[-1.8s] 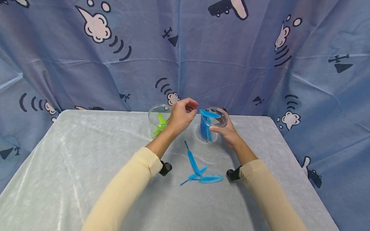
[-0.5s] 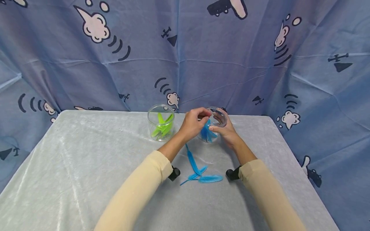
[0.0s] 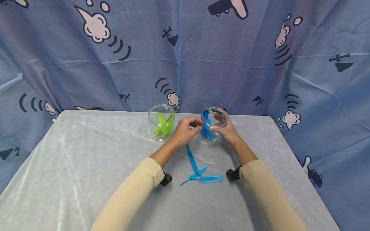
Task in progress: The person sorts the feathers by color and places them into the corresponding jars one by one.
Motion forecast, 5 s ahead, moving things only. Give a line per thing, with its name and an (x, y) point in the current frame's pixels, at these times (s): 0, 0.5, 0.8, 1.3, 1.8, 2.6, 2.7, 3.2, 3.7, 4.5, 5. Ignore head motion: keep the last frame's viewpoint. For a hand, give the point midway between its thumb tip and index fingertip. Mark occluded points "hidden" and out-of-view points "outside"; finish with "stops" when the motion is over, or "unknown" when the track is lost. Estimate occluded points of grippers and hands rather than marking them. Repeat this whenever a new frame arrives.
blue feather: (193, 161) (193, 161) (193, 162) (194, 161) (199, 159) (203, 147) (203, 145) (208, 129) (212, 117) (211, 112) (209, 121)
left hand: (209, 125) (201, 142) (198, 148) (197, 151) (198, 151) (199, 143) (200, 140) (203, 128) (207, 118) (211, 112) (214, 112)

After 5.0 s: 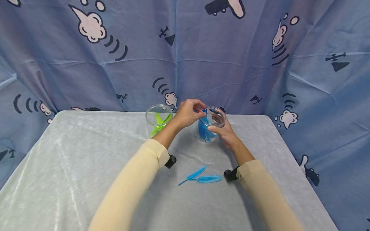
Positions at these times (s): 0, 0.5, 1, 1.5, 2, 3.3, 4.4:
blue feather: (195, 175) (195, 175) (195, 175) (195, 175) (195, 175) (194, 174) (198, 146)
left hand: (212, 111) (213, 114) (208, 134) (200, 161) (196, 174) (192, 170) (198, 149)

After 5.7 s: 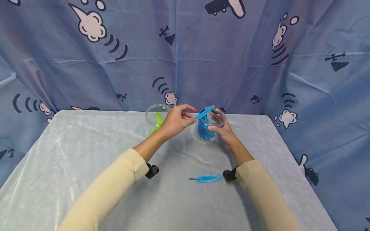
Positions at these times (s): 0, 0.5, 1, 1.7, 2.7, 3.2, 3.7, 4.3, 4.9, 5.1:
blue feather: (208, 178) (208, 178) (208, 178) (208, 178) (208, 178) (208, 178) (207, 178) (205, 164) (206, 133) (206, 126)
left hand: (202, 116) (204, 115) (208, 113) (211, 121) (205, 171) (203, 178) (203, 177) (201, 162) (202, 134) (202, 125)

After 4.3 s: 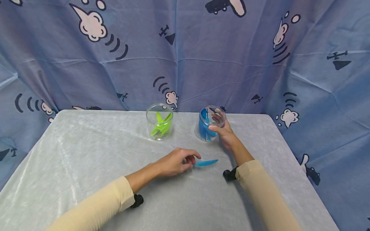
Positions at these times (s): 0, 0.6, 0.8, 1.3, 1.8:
blue feather: (205, 164) (206, 133) (206, 125) (210, 114) (210, 119)
left hand: (202, 162) (202, 134) (203, 125) (208, 114) (212, 113)

